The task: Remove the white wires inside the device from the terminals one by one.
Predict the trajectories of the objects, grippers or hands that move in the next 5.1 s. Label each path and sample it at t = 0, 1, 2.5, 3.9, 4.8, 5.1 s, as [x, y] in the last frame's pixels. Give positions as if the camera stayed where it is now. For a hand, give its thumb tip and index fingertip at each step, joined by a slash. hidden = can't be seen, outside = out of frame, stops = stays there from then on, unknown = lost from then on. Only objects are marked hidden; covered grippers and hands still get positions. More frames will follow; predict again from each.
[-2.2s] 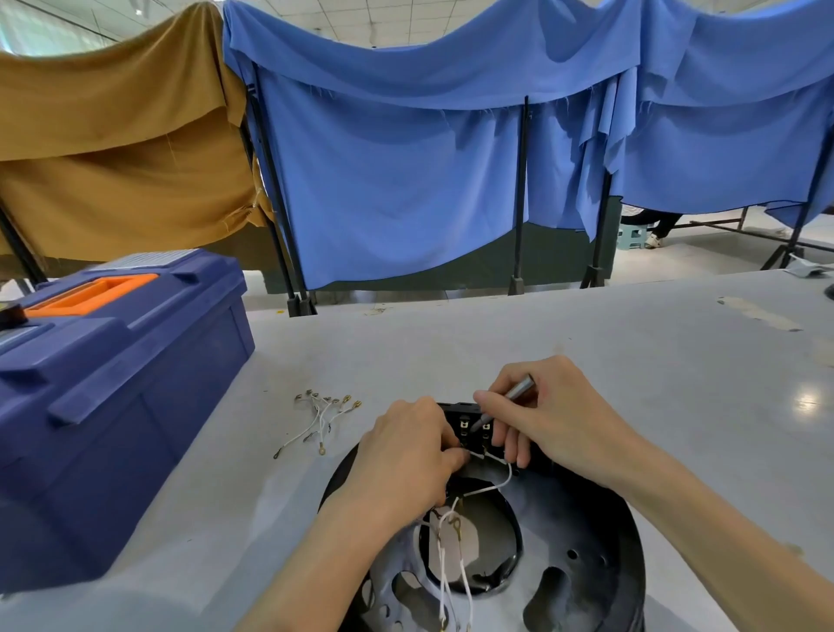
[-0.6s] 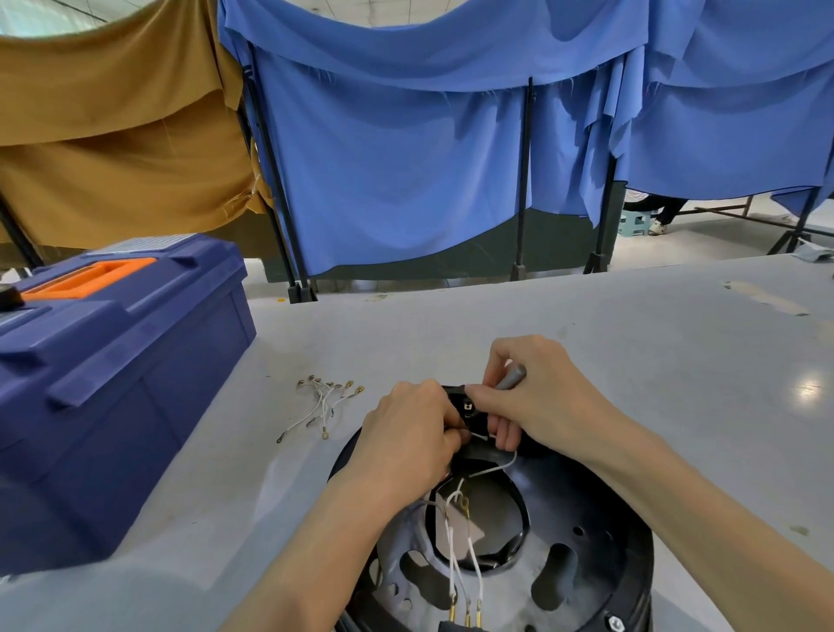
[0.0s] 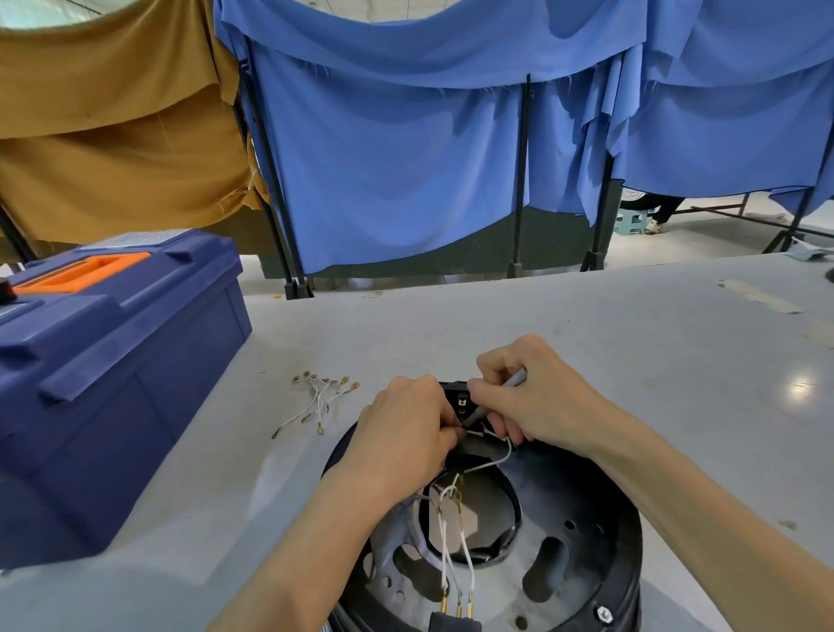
small silver screwdriver: [496, 395] [497, 393] [525, 380] [524, 395] stops
left hand: [462, 423]/[462, 436] [460, 424]/[460, 441] [457, 419]/[453, 419] [486, 427]/[486, 435] [487, 433]/[480, 441] [493, 429]/[486, 437]
right hand: [475, 385]/[513, 403] [477, 381]/[511, 396] [511, 369]/[538, 389] [503, 368]/[544, 397] [506, 371]/[543, 400] [505, 376]/[539, 399]

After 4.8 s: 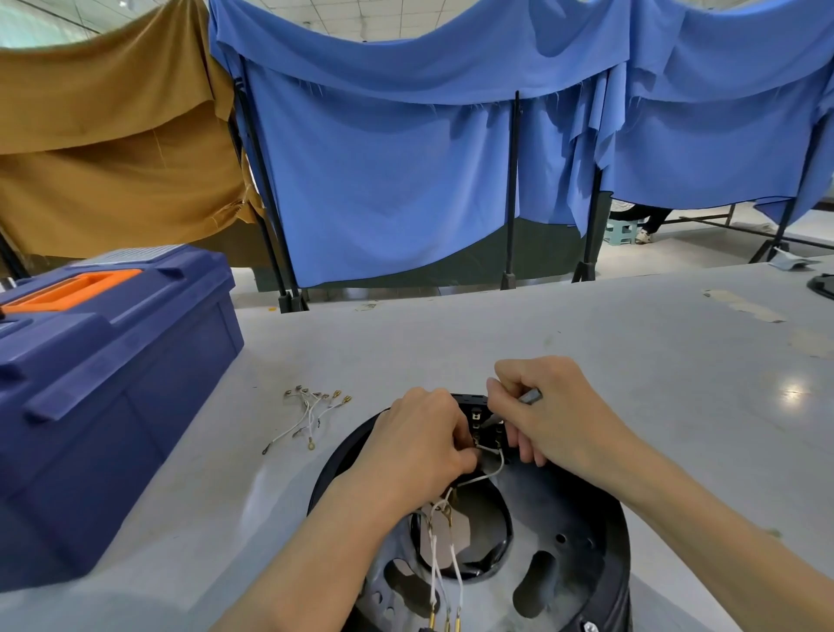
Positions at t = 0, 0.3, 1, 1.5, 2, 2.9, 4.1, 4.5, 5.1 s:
right hand: [494, 383]/[530, 412] [493, 389]/[527, 411] [494, 390]/[532, 407] [497, 392]/[533, 407] [491, 399]/[529, 420] [492, 389]/[527, 414] [479, 375]/[518, 399] [498, 379]/[537, 394] [499, 387]/[537, 398]

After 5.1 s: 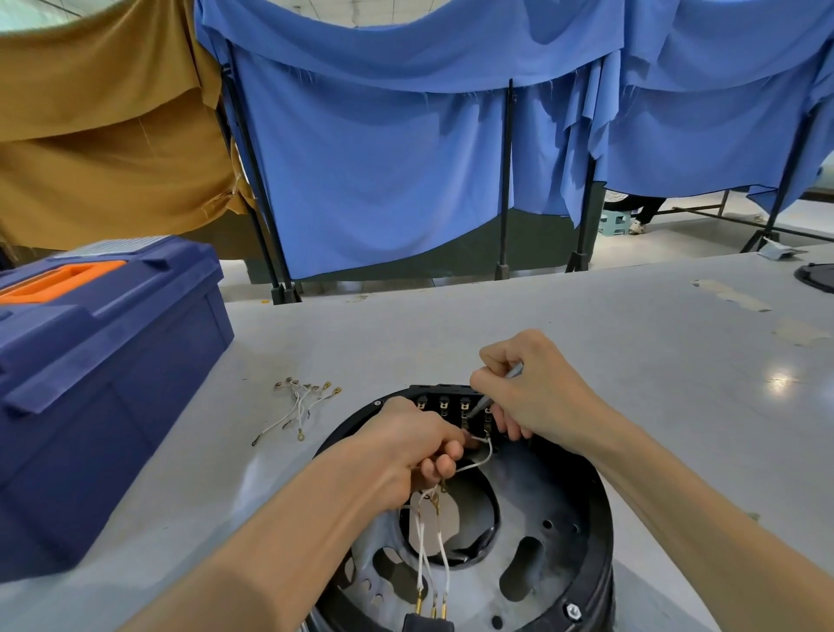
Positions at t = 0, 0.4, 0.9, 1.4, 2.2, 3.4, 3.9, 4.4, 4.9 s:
round black cooker base: [457, 521] [457, 521] [457, 521] [457, 521] [457, 521] [457, 521] [423, 509] [413, 508] [412, 511]
white wire harness with brass terminals: [439, 485] [439, 485] [440, 482] [440, 482] [438, 483] [439, 482] [421, 464] [406, 483] [402, 491]
left hand: [461, 442]/[470, 444] [461, 441]/[470, 444] [458, 443]/[468, 445] [452, 442]/[469, 442] [456, 439]/[470, 438] [466, 448]/[464, 452] [437, 437]/[436, 436] [464, 433]/[449, 437] [454, 425]/[447, 449]
right hand: [486, 376]/[523, 386] [486, 375]/[523, 385] [476, 367]/[518, 399] [479, 378]/[513, 407] [482, 370]/[511, 405] [497, 372]/[525, 397] [482, 359]/[499, 390] [492, 357]/[533, 390] [475, 364]/[517, 387]

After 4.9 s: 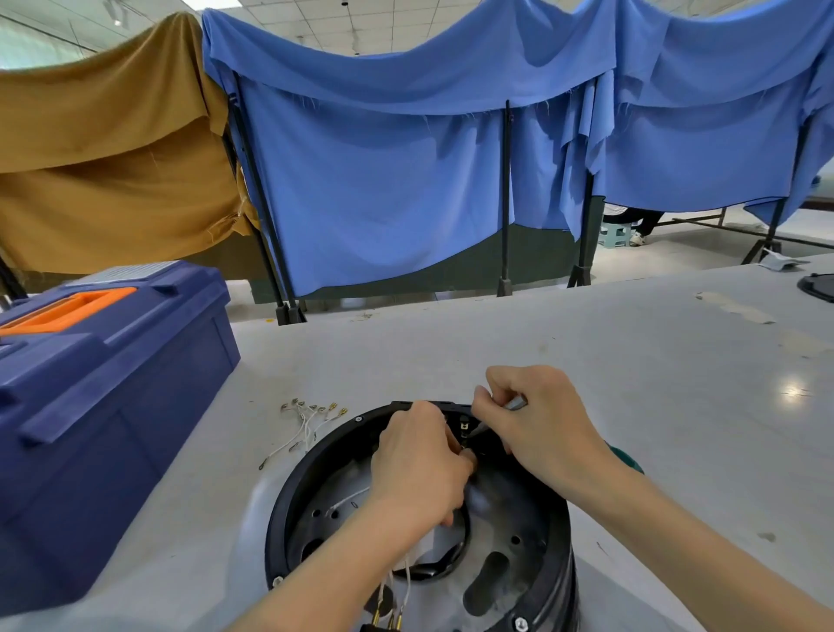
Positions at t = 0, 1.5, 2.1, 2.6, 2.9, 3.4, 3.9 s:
white wire harness with brass terminals: [410, 515] [406, 527] [407, 529] [408, 529] [407, 530] [407, 535] [410, 537]
right hand: [480, 384]/[523, 408] [477, 400]/[516, 405] stops

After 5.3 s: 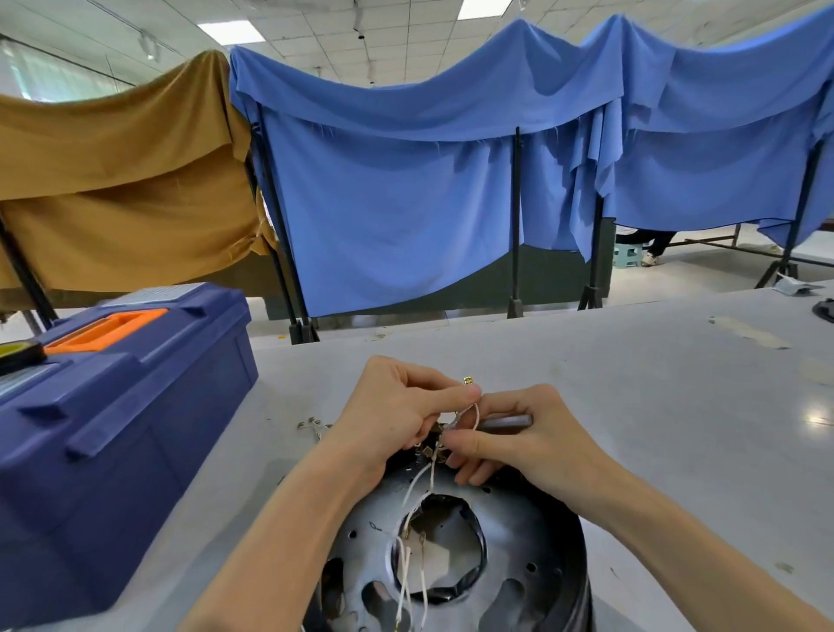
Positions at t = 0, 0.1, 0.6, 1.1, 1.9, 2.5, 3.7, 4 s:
round black cooker base: [443, 547] [443, 547] [443, 547] [452, 547] [467, 530] [479, 540] [448, 539] [434, 537]
small silver screwdriver: [496, 422] [496, 422] [505, 422] [508, 411] [531, 391] [542, 399] [537, 386] [519, 404]
white wire harness with brass terminals: [433, 463] [436, 467] [433, 473] [423, 459] [427, 490] [427, 490] [389, 495] [388, 499]
left hand: [483, 389]/[476, 401] [480, 388]/[476, 403] [464, 498]/[431, 523] [452, 455]/[431, 495] [408, 424]/[418, 393] [424, 421]/[417, 410] [522, 461]/[518, 446] [505, 444]/[506, 440]
right hand: [442, 433]/[446, 440] [445, 430]/[450, 441] [452, 413]/[462, 439] [530, 456]/[508, 443] [519, 440]/[508, 413] [532, 443]/[516, 411] [536, 389]/[511, 348] [519, 411]/[494, 391]

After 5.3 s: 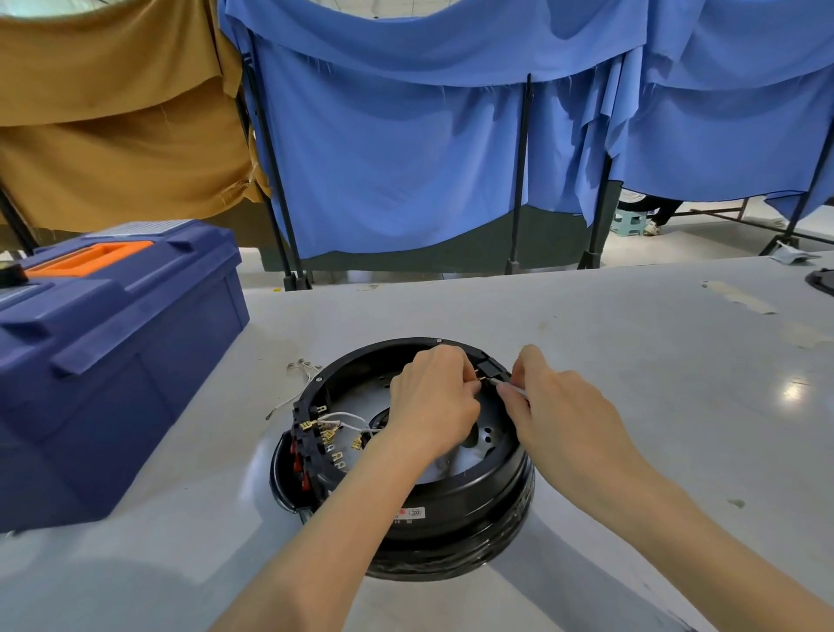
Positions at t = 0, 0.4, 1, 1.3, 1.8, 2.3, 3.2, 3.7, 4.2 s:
round black cooker base: [408, 456] [408, 456] [408, 456] [406, 458] [417, 453] [418, 452] [418, 449] [417, 451] [435, 471]
small silver screwdriver: [509, 387] [513, 390] [547, 358] [506, 347] [507, 353] [507, 354] [510, 355] [514, 353] [515, 348]
white wire harness with brass terminals: [357, 422] [352, 429] [353, 425] [422, 361] [356, 267] [317, 327] [314, 361] hidden hidden
left hand: [475, 374]/[473, 375] [464, 381]/[464, 377] [459, 367]/[467, 376] [466, 302]/[462, 307] [313, 173]/[333, 171] [301, 266]/[305, 254] [283, 335]/[275, 308] [411, 330]/[414, 323] [402, 357]/[386, 355]
right hand: [500, 368]/[518, 383] [493, 377]/[529, 397] [513, 339]/[500, 339] [458, 367]/[480, 360] [487, 385]/[494, 362] [486, 385]/[493, 368] [486, 385]/[495, 367] [496, 386]/[499, 374] [489, 359]/[489, 369]

